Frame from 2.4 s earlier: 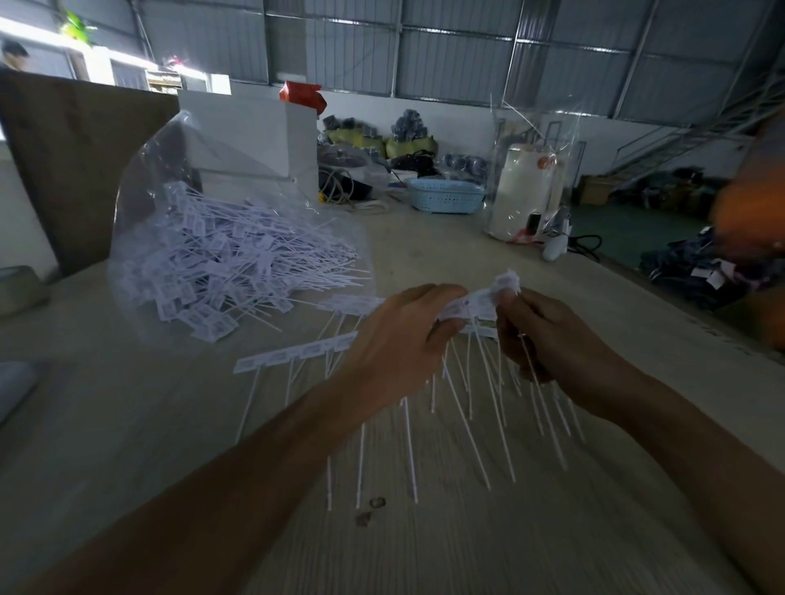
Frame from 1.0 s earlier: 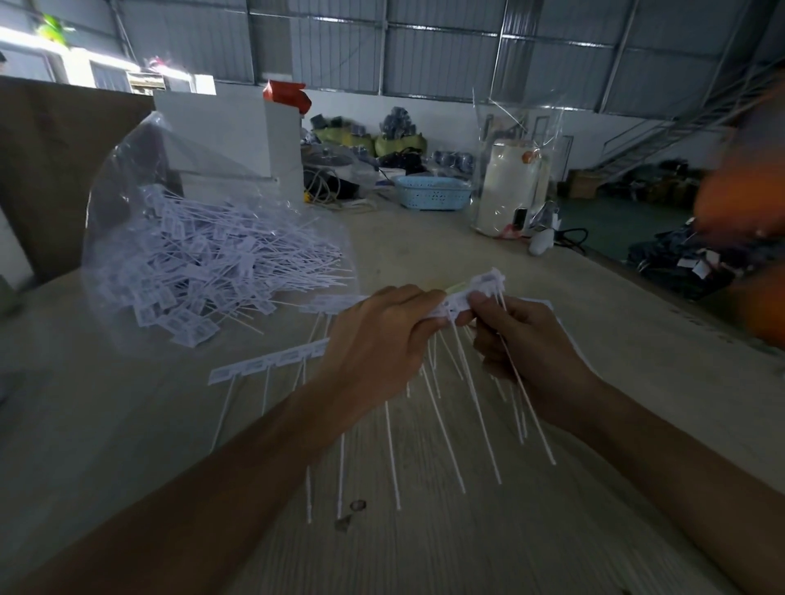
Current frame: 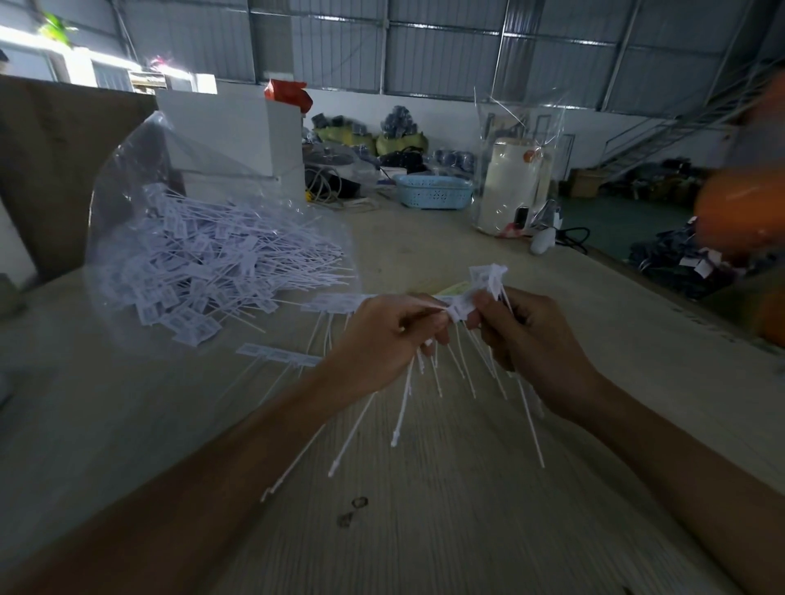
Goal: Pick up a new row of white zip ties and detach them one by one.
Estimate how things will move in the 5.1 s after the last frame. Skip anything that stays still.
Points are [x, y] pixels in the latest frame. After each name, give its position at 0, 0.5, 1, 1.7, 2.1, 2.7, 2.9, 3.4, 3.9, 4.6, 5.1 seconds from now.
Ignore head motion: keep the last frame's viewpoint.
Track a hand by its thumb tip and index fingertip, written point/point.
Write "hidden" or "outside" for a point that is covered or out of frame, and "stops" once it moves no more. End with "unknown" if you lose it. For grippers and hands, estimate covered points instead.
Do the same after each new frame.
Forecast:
row of white zip ties: [380, 350] [375, 349] [378, 343] [378, 349] [384, 354] [383, 354] [384, 353] [386, 353] [382, 354] [387, 348] [408, 339]
bunch of loose white zip ties: [493, 285] [485, 300] [474, 296] [480, 292] [492, 285] [484, 286] [484, 286] [483, 286] [476, 294] [471, 297] [500, 280]
left hand: [439, 314]/[450, 331] [428, 325]/[451, 322] [455, 324]/[446, 316] [438, 330]/[439, 313] [445, 318]/[452, 311] [437, 317]/[447, 316] [445, 319]/[455, 306] [448, 317]/[460, 301] [442, 307]/[446, 292] [460, 331]/[447, 312] [448, 331]/[448, 293]
right hand: [481, 288]/[472, 329] [474, 297]/[485, 343] [461, 309]/[459, 345] [465, 302]/[469, 339] [477, 298]/[477, 333] [471, 295]/[469, 332] [472, 296]/[470, 332] [472, 297]/[471, 334] [464, 305]/[475, 346] [458, 313]/[467, 345] [477, 301]/[479, 327]

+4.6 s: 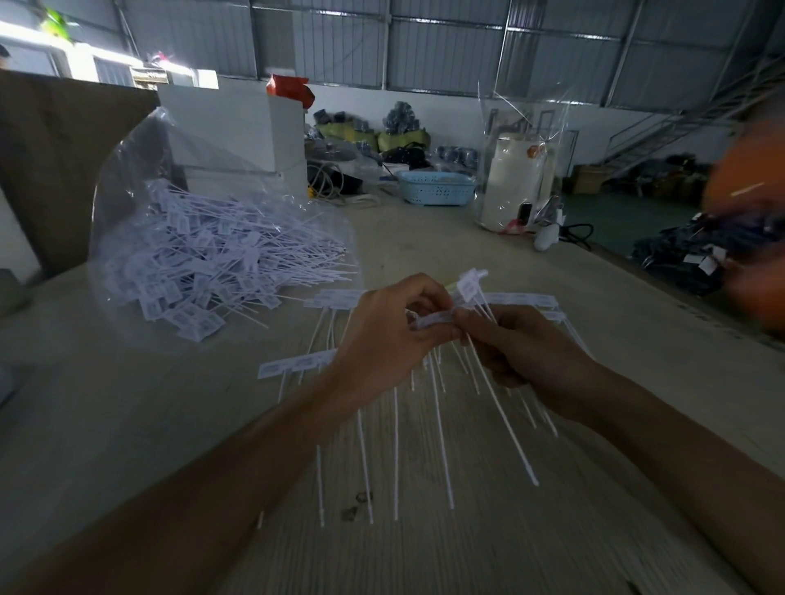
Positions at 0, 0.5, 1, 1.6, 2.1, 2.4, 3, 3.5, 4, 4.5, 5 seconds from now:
row of white zip ties: [390, 343] [411, 334] [399, 338] [399, 344] [392, 344] [393, 344] [388, 343] [387, 343] [408, 324] [417, 327] [423, 326]
bunch of loose white zip ties: [475, 292] [503, 275] [497, 274] [499, 273] [476, 289] [491, 282] [482, 286] [480, 280] [488, 273] [495, 270] [499, 268]
left hand: [463, 326]/[450, 307] [451, 326]/[451, 289] [446, 307]/[450, 297] [433, 307]/[448, 309] [432, 300]/[445, 284] [440, 295]/[447, 281] [413, 295]/[427, 299] [409, 294]/[426, 297] [447, 307]/[442, 285] [435, 315]/[455, 283] [439, 313]/[440, 306]
right hand: [461, 309]/[470, 341] [481, 296]/[482, 322] [479, 296]/[471, 320] [481, 292]/[470, 319] [465, 315]/[465, 342] [477, 297]/[481, 319] [472, 316]/[471, 346] [484, 304]/[480, 321] [482, 292]/[467, 325] [476, 302]/[469, 326] [477, 300]/[473, 322]

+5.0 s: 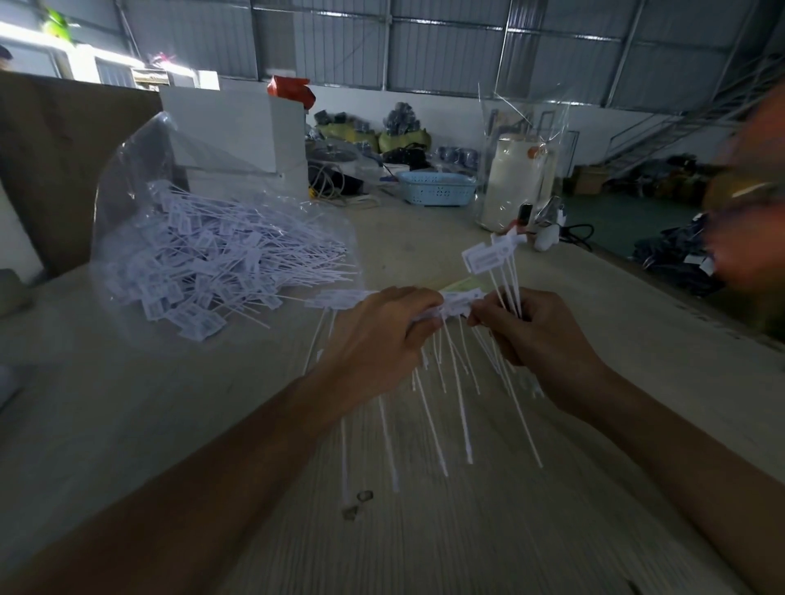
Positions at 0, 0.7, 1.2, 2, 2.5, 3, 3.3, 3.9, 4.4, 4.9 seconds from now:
row of white zip ties: [423, 325] [424, 329] [412, 332] [423, 322] [432, 319] [436, 323] [433, 321] [414, 331] [413, 329] [406, 329]
bunch of loose white zip ties: [499, 267] [501, 264] [475, 281] [480, 277] [504, 266] [508, 256] [506, 256] [483, 273] [483, 277] [477, 277]
left hand: [440, 312]/[440, 306] [429, 309]/[442, 323] [418, 295]/[438, 286] [454, 326]/[443, 302] [447, 327]/[440, 303] [430, 311]/[443, 315] [431, 303]/[444, 303] [427, 293]/[441, 280] [418, 290]/[435, 281] [407, 289]/[432, 286]
right hand: [477, 299]/[473, 322] [478, 297]/[481, 322] [467, 305]/[477, 340] [463, 308]/[457, 339] [479, 302]/[475, 324] [479, 298]/[480, 324] [480, 296]/[478, 322] [471, 298]/[476, 344] stops

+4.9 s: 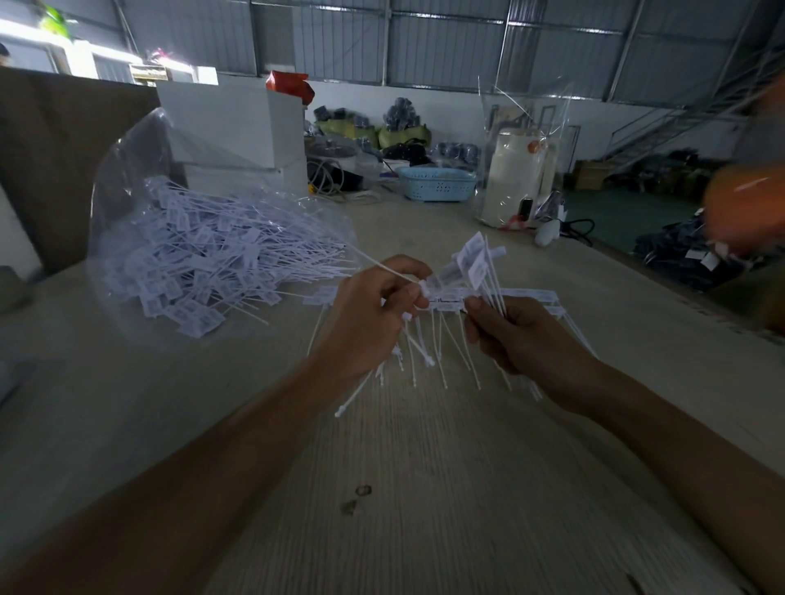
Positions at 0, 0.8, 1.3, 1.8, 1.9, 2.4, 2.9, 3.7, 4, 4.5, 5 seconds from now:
row of white zip ties: [407, 325] [433, 314] [436, 306] [439, 308] [439, 308] [447, 307] [441, 309] [428, 311] [413, 318] [416, 320] [440, 319]
bunch of loose white zip ties: [478, 272] [485, 265] [495, 260] [499, 259] [497, 260] [501, 256] [501, 254] [498, 260] [491, 263] [488, 272] [485, 268]
left hand: [407, 284]/[433, 281] [449, 305]/[445, 278] [440, 314]/[437, 298] [449, 321]/[443, 300] [446, 321]/[441, 301] [445, 308]/[445, 304] [438, 313]/[447, 317] [441, 300]/[454, 291] [431, 290]/[439, 283] [430, 290]/[443, 281] [457, 329]/[437, 278]
right hand: [471, 294]/[472, 340] [461, 309]/[461, 333] [479, 299]/[475, 320] [480, 296]/[473, 321] [479, 295]/[471, 319] [479, 295]/[477, 325] [479, 292]/[477, 325] [477, 290]/[474, 325] [468, 300]/[474, 336] [478, 293]/[484, 335] [473, 294]/[472, 337]

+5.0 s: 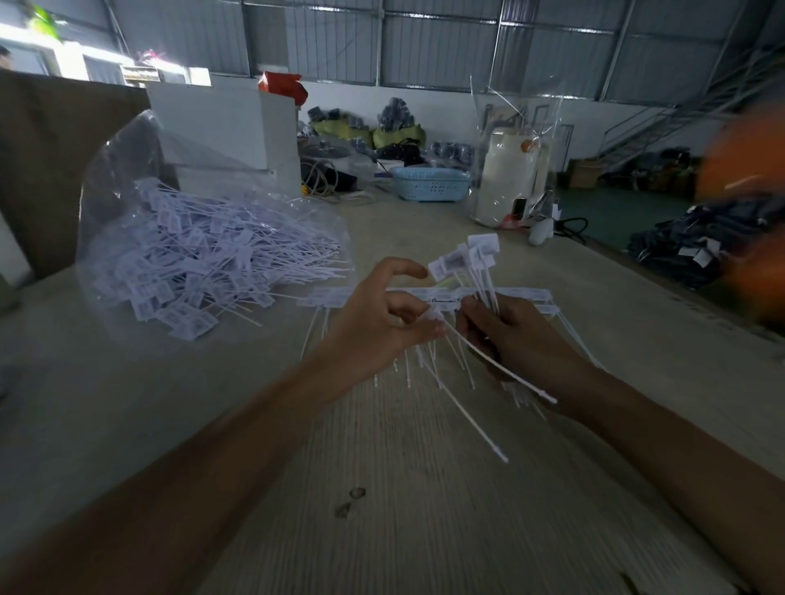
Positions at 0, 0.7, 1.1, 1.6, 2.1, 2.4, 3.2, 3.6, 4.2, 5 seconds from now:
row of white zip ties: [432, 319] [445, 313] [441, 313] [443, 308] [436, 300] [437, 297] [382, 295] hidden hidden hidden
bunch of loose white zip ties: [476, 267] [492, 258] [485, 262] [484, 259] [486, 255] [485, 255] [492, 251] [466, 271] [449, 283] [389, 291]
left hand: [449, 328]/[428, 278] [426, 321]/[438, 300] [436, 324]/[432, 310] [421, 312]/[427, 336] [417, 296]/[432, 317] [419, 294]/[437, 293] [390, 292]/[404, 284] [435, 303]/[437, 278] [415, 251]/[419, 238] [381, 261]/[382, 245]
right hand: [464, 293]/[464, 336] [473, 290]/[466, 319] [467, 295]/[470, 323] [468, 295]/[475, 324] [469, 289]/[473, 320] [473, 287]/[471, 319] [476, 284]/[475, 314] [460, 296]/[465, 327] [454, 312]/[462, 346] [443, 334]/[448, 351]

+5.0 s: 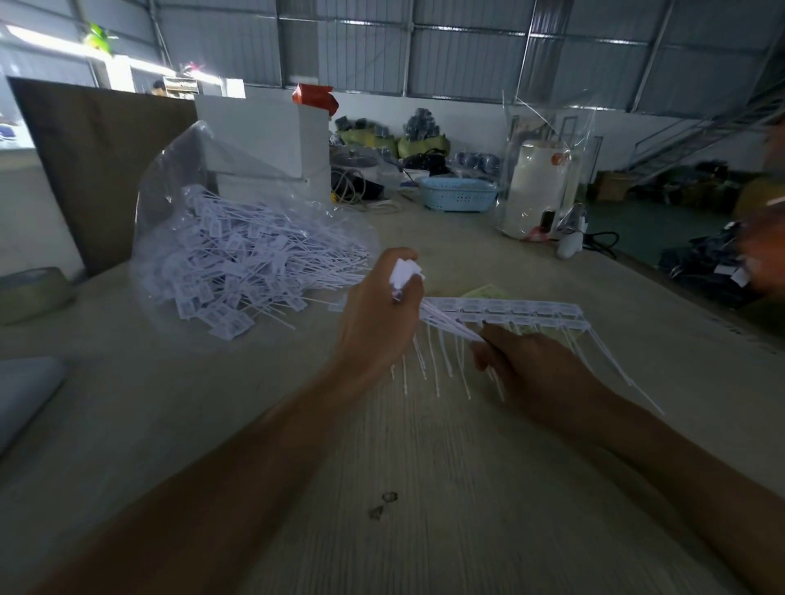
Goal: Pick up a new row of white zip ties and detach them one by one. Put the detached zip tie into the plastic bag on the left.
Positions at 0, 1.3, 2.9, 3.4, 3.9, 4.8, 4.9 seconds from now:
bunch of loose white zip ties: [423, 301] [350, 194] hidden hidden hidden hidden hidden
row of white zip ties: [460, 308] [460, 308] [460, 308] [404, 299] [428, 307] [506, 256] [490, 269]
left hand: [416, 271]/[417, 256] [355, 319]/[361, 301] unknown
right hand: [475, 345]/[480, 362] [349, 225]/[356, 226] [254, 236]/[291, 199] [455, 300]/[447, 294] [518, 325]/[519, 326] [553, 270]/[544, 255] [549, 280]/[544, 273]

